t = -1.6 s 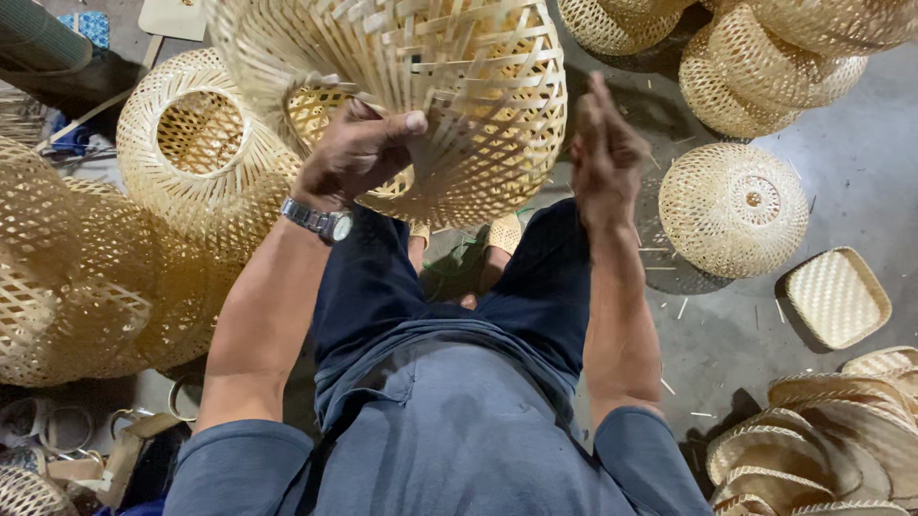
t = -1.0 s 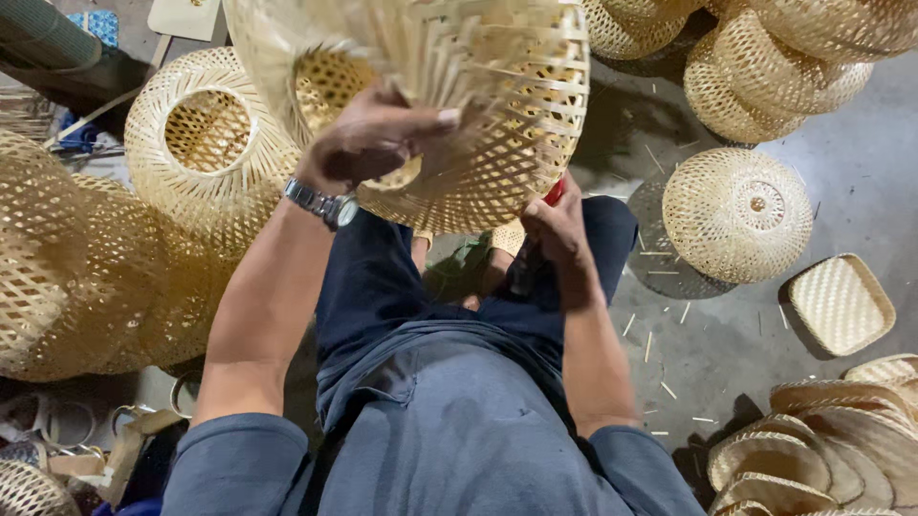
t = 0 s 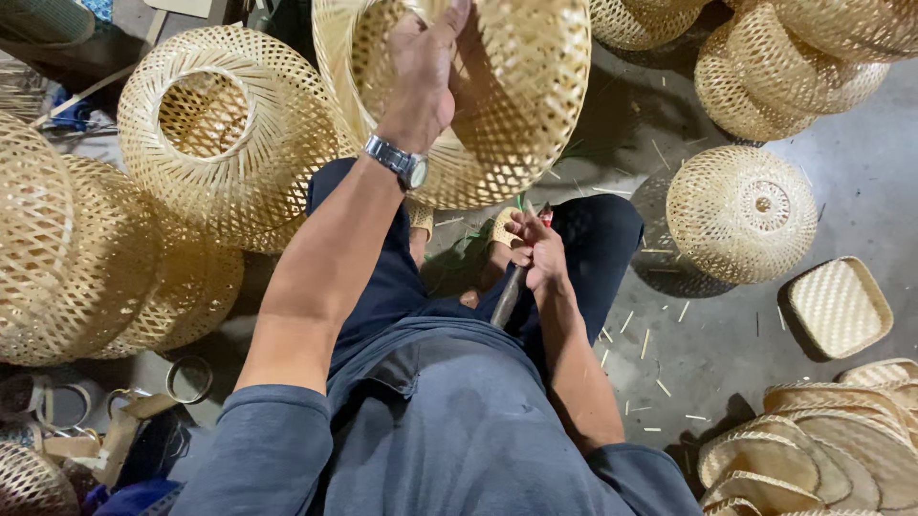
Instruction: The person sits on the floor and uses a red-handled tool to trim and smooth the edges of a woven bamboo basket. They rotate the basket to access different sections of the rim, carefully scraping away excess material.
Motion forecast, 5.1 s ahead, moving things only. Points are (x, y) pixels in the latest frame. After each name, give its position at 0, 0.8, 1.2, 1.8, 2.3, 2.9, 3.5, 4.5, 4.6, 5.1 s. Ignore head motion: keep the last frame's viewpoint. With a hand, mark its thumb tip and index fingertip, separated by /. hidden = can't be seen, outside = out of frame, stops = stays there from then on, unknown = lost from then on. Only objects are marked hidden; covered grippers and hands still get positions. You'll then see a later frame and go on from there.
round woven bamboo basket: (450, 69) (435, 28) (436, 51) (457, 101) (458, 102) (469, 103) (452, 94) (441, 97) (445, 102) (457, 110)
red-handled knife: (525, 258) (513, 266) (612, 235) (692, 185) (682, 188) (627, 222) (637, 210) (607, 188) (602, 183) (601, 173)
left hand: (462, 8)/(454, 33) (502, 53)/(496, 20) (498, 124)/(486, 93) (483, 182)/(469, 169) (469, 184)/(466, 167) (496, 192)/(484, 168) (467, 156)/(443, 144) (427, 65)/(445, 67) (432, 68)/(450, 69) (446, 65)/(457, 75)
right hand: (532, 213)/(517, 219) (515, 223)/(508, 228) (624, 174)/(630, 142) (608, 164)/(684, 58) (606, 162)/(615, 93) (560, 183)/(550, 149) (649, 133)/(643, 108) (561, 153)/(589, 125) (561, 151)/(581, 125) (557, 171)/(582, 135)

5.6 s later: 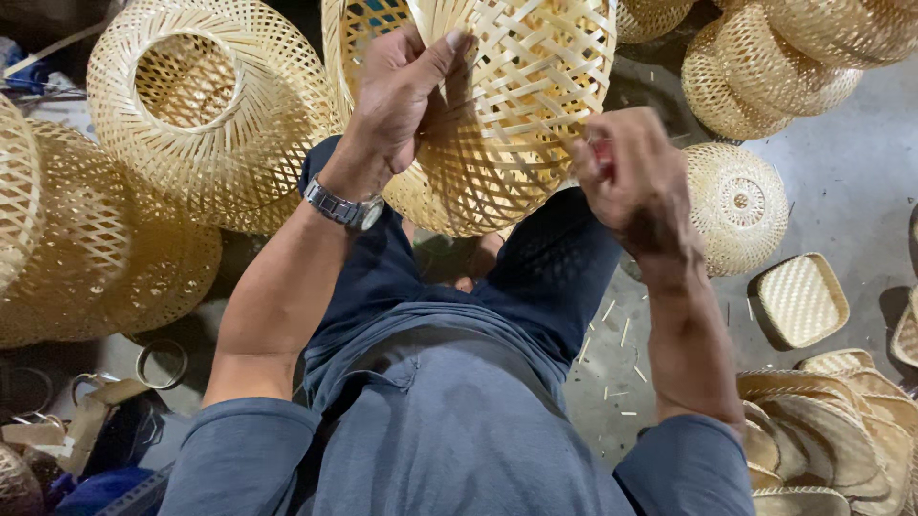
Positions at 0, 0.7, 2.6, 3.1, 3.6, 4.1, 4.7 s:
round woven bamboo basket: (469, 86) (474, 82) (449, 80) (457, 86) (466, 92) (458, 89) (459, 80)
red-handled knife: (607, 165) (615, 177) (542, 251) (581, 193) (579, 191) (596, 179) (618, 162)
left hand: (454, 41)/(467, 47) (419, 12)/(435, 30) outside/(415, 6) unknown
right hand: (575, 150)/(598, 119) (558, 154)/(582, 131) (551, 188)/(535, 218) (543, 178)/(576, 120) (547, 169)/(549, 123) (592, 147)/(601, 113) (581, 142)/(642, 73)

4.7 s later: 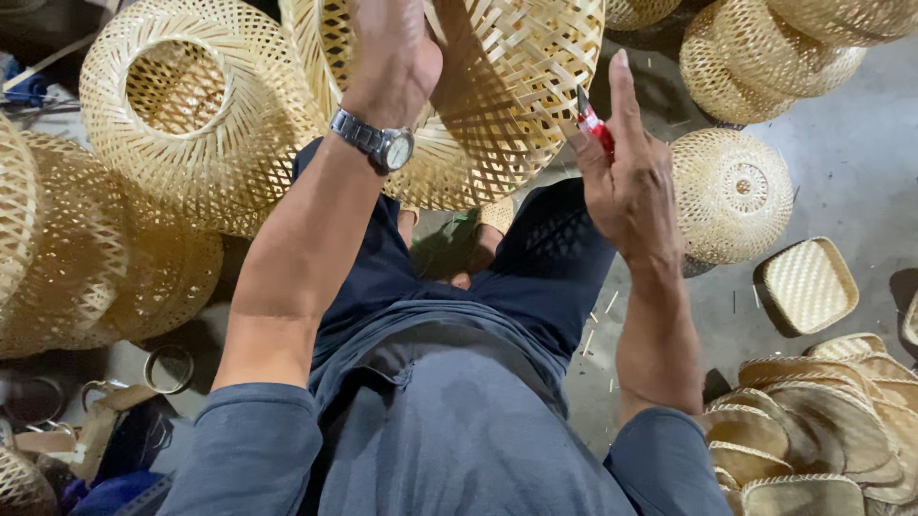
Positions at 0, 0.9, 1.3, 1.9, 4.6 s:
round woven bamboo basket: (445, 72) (408, 59) (420, 57) (448, 67) (445, 57)
red-handled knife: (608, 149) (601, 175) (645, 171) (631, 149) (587, 159)
left hand: outside/(420, 8) outside/(411, 6) outside outside outside
right hand: (570, 130)/(629, 56) (614, 73)/(638, 35) (675, 99)/(708, 38) (577, 151)/(624, 54) (564, 145)/(613, 86)

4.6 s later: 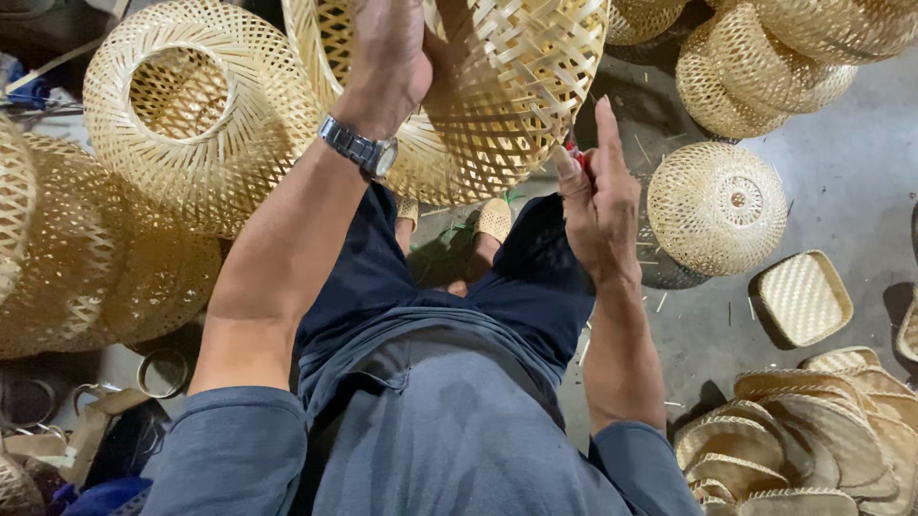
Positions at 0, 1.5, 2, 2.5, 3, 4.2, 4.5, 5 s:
round woven bamboo basket: (448, 69) (448, 55) (460, 62) (460, 71) (472, 74) (476, 84) (489, 92) (468, 88)
red-handled knife: (584, 169) (604, 208) (604, 155) (611, 173) (658, 155) (634, 167) (632, 169) (692, 187)
left hand: outside outside outside outside outside (447, 2)/outside (455, 15)/outside (442, 15)/outside
right hand: (561, 154)/(610, 99) (663, 141)/(676, 114) (573, 141)/(634, 69) (557, 146)/(572, 90) (638, 135)/(660, 93) (587, 152)/(596, 89) (605, 135)/(613, 90) (730, 103)/(741, 74)

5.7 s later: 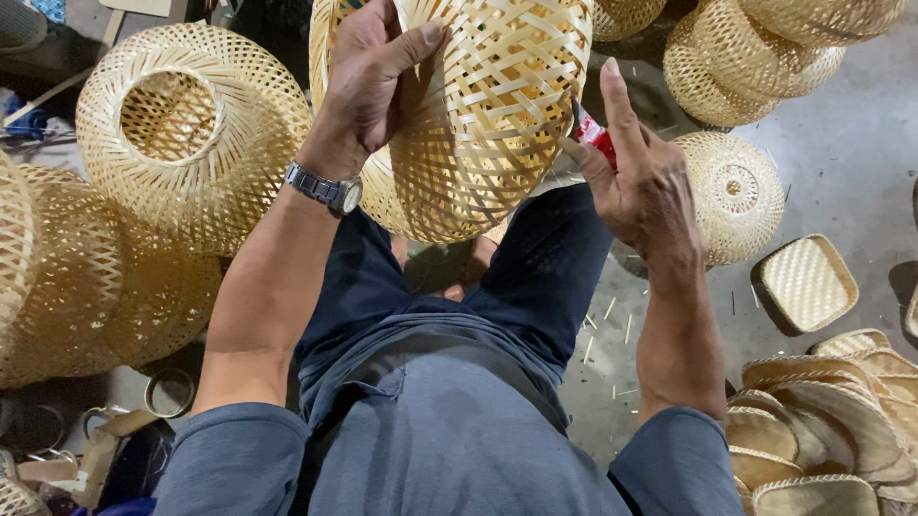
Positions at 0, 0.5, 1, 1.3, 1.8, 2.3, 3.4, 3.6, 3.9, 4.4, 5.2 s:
round woven bamboo basket: (453, 93) (455, 93) (454, 95) (471, 103) (451, 91) (448, 89) (458, 90) (462, 90) (461, 90) (465, 94) (462, 99)
red-handled knife: (610, 152) (611, 149) (619, 165) (621, 164) (631, 210) (598, 147) (587, 144) (579, 135) (587, 168) (579, 187) (567, 143)
left hand: (431, 31)/(437, 1) (434, 30)/(439, 0) (435, 31)/(439, 10) (435, 34)/(440, 26) (417, 24)/(426, 4) (419, 26)/(424, 4) (408, 43)/(418, 30) (412, 49)/(421, 41) (410, 52)/(426, 39) (395, 53)/(416, 54) (394, 61)/(412, 63)
right hand: (567, 149)/(617, 69) (571, 149)/(614, 69) (570, 150)/(581, 84) (589, 125)/(598, 77) (619, 137)/(649, 102) (565, 136)/(606, 54) (558, 127)/(594, 52) (556, 122)/(567, 73) (588, 104)/(600, 60) (572, 135)/(600, 72) (540, 140)/(545, 95)

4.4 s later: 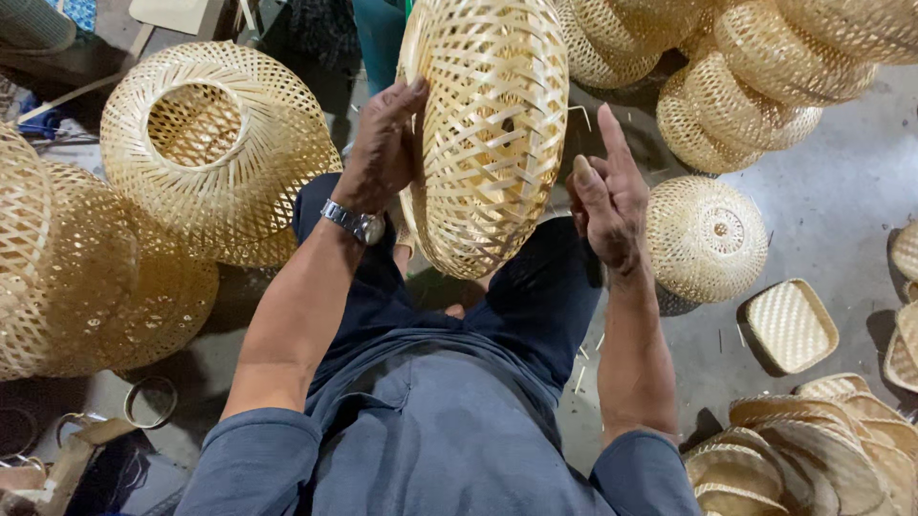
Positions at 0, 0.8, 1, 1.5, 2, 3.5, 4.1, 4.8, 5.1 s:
round woven bamboo basket: (480, 122) (478, 126) (472, 129) (453, 97) (467, 111) (462, 101) (449, 101) (471, 123) (470, 129)
red-handled knife: (585, 215) (576, 174) (593, 193) (570, 241) (556, 260) (545, 251) (560, 265) (581, 219) (586, 214)
left hand: (418, 81)/(437, 83) (417, 89)/(433, 91) (415, 94)/(434, 91) (436, 55)/(428, 74) (397, 37)/(416, 43) (430, 35)/(433, 28) (433, 41)/(430, 40) (414, 49)/(415, 55) (410, 50)/(415, 61)
right hand: (581, 166)/(609, 111) (551, 169)/(558, 128) (560, 168)/(569, 125) (583, 185)/(562, 185) (576, 206)/(549, 197) (521, 215)/(529, 197) (575, 207)/(555, 199) (558, 184)/(568, 163) (551, 181)/(564, 162)

